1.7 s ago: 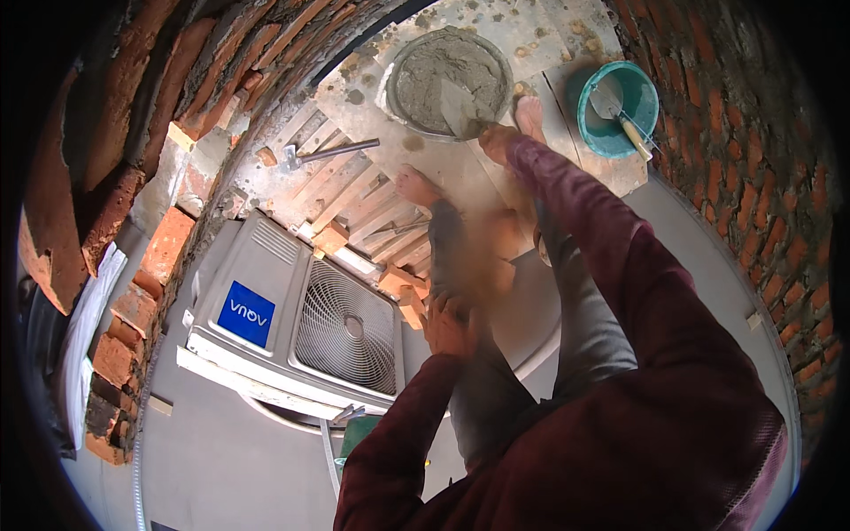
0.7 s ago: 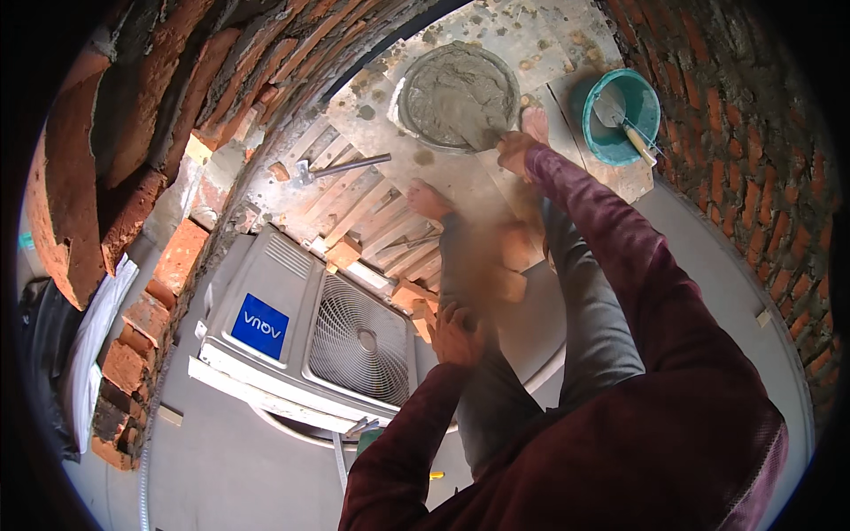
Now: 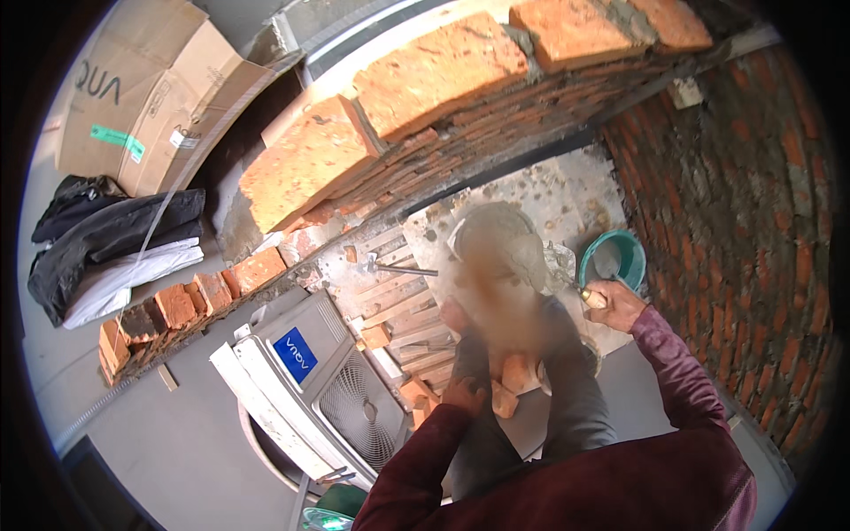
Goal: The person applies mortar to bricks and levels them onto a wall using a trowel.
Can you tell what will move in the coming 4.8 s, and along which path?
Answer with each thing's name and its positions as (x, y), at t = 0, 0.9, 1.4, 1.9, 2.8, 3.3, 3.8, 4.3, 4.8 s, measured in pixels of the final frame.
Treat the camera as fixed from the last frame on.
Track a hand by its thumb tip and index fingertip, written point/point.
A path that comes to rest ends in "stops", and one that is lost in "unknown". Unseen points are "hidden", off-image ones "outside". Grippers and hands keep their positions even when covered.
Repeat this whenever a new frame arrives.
pointed steel trowel with wooden handle: (568, 279) (472, 132) (362, 195) (348, 171) (456, 130) (422, 153) (360, 187) (376, 30) (582, 66)
left hand: (483, 392)/(471, 379) (464, 426)/(461, 417) (400, 433)/(401, 426) (370, 438)/(376, 442) (373, 411)/(379, 414) (373, 411)/(383, 407) (391, 412)/(401, 408) (411, 418)/(418, 412) (445, 421)/(440, 403)
right hand: (587, 313)/(586, 299) (494, 142)/(488, 168) (410, 172)/(395, 215) (400, 159)/(370, 200) (468, 155)/(488, 152) (443, 180)/(470, 174) (389, 200)/(423, 198) (426, 28)/(409, 22) (636, 139)/(630, 113)

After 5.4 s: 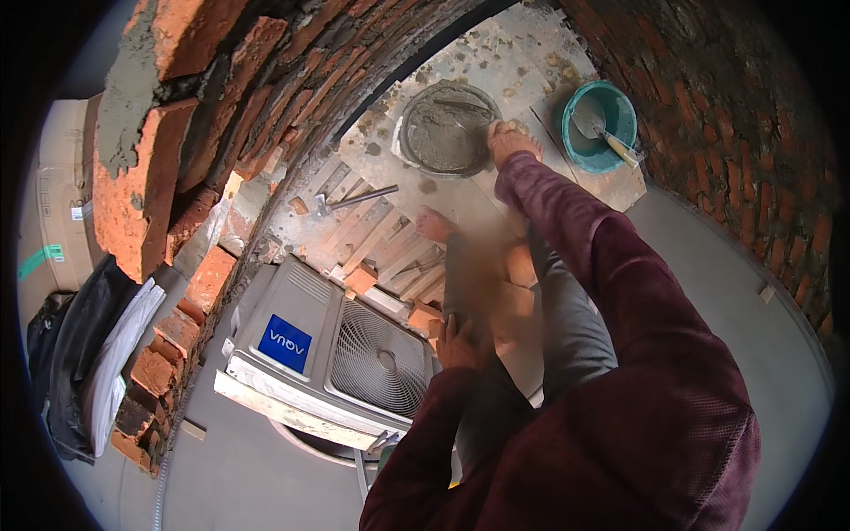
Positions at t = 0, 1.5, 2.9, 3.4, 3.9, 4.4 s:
pointed steel trowel with wooden handle: (479, 113) (539, 165) hidden hidden hidden hidden
left hand: (489, 340)/(470, 318) (494, 330)/(476, 313) (464, 304)/(455, 293) (398, 298)/(395, 288) (391, 289)/(394, 280) (389, 309)/(391, 300)
right hand: (494, 141)/(507, 137) (567, 196)/(567, 184) unknown

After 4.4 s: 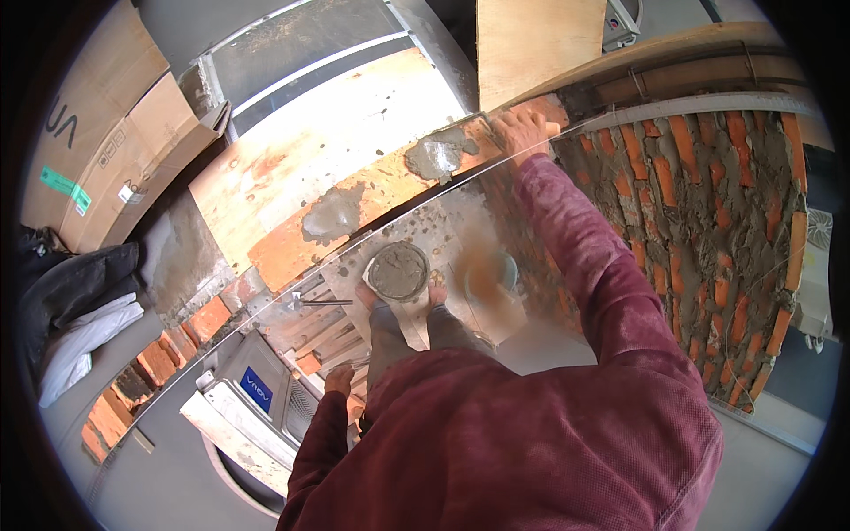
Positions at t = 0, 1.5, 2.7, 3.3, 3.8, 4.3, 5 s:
pointed steel trowel with wooden handle: (489, 122) (472, 251) (440, 304) (565, 136) (550, 154) (544, 155) (543, 165)
left hand: (353, 370)/(352, 367) (441, 410)/(417, 392) (416, 407)/(402, 392) (410, 390)/(395, 383) (408, 372)/(397, 368) (373, 359)/(368, 355) (361, 354)/(356, 347)
right hand: (512, 133)/(503, 122) (492, 267)/(488, 257) (449, 314)/(449, 314) (584, 158)/(582, 147) (562, 181)/(564, 179) (549, 177)/(552, 178) (544, 173)/(536, 187)

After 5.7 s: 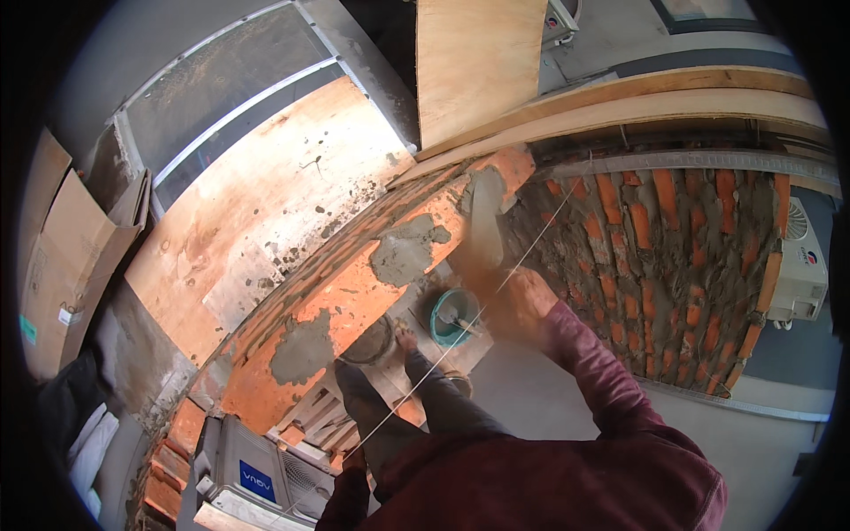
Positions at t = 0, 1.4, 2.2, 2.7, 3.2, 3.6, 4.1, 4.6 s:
pointed steel trowel with wooden handle: (486, 247) (495, 265) (531, 282) (533, 258) (528, 255) (526, 254) (531, 241) (541, 240)
left hand: (366, 449)/(365, 449) (414, 291)/(420, 258) (444, 282)/(435, 244) (462, 163)/(445, 145) (463, 161)/(457, 151) (465, 160)/(459, 150) (483, 174)/(466, 150) (483, 175)/(464, 153)
right hand: (515, 272)/(511, 287) (498, 265)/(486, 269) (532, 289)/(522, 291) (530, 237)/(518, 230) (522, 234)/(509, 228) (520, 233)/(507, 227) (519, 216)/(512, 214) (526, 227)/(521, 227)

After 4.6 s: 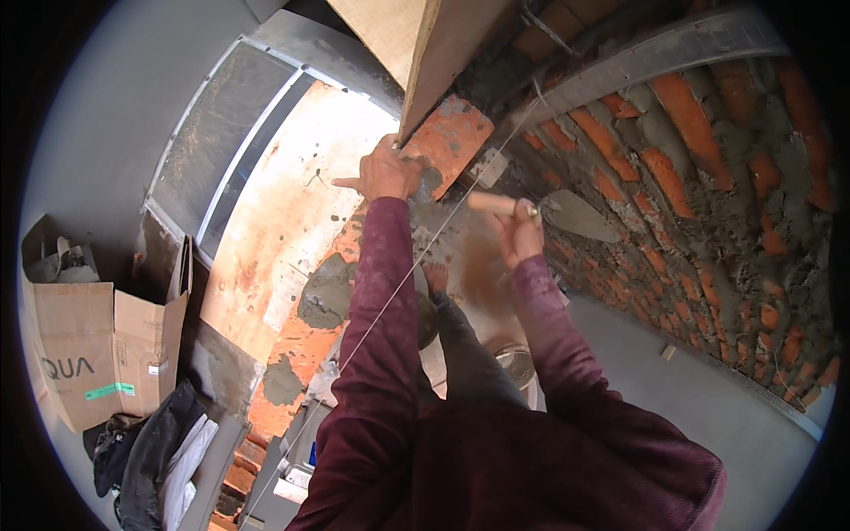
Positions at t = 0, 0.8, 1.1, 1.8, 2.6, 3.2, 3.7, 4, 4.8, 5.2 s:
pointed steel trowel with wooden handle: (549, 211) (428, 256) (609, 254) (386, 189) (419, 273) (495, 311) (478, 292) (483, 323) (430, 303) (409, 336)
left hand: (425, 163)/(398, 143) (404, 411)/(396, 403) (395, 430)/(395, 426) (389, 435)/(389, 418) (364, 304)/(368, 276) (377, 397)/(364, 373) (435, 445)/(429, 435) (458, 443)/(443, 428) (471, 431)/(458, 424) (472, 433)/(460, 425)
right hand: (522, 199)/(519, 199) (453, 290)/(465, 296) (629, 337)/(642, 307) (439, 224)/(416, 194) (430, 256)/(404, 269) (497, 321)/(497, 328) (474, 310)/(478, 307) (485, 334)/(485, 327) (445, 310)/(446, 304) (422, 329)/(417, 336)

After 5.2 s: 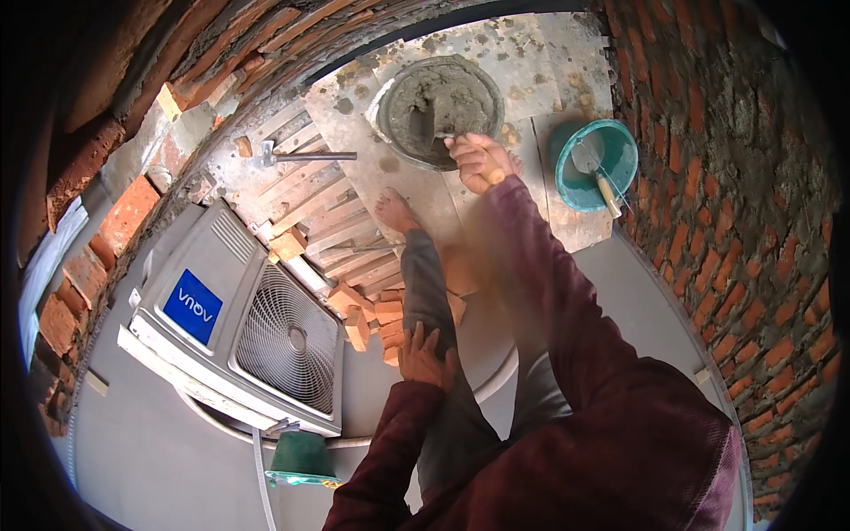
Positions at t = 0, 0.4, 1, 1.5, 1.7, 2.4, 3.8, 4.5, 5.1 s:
pointed steel trowel with wooden handle: (438, 135) (464, 127) (459, 132) (453, 154) (438, 144) (452, 157) hidden hidden hidden
right hand: (467, 137)/(452, 141) (473, 170)/(472, 164) (480, 164)/(476, 160) (476, 186)/(475, 177) (437, 167)/(438, 161) (453, 187)/(458, 178) unknown

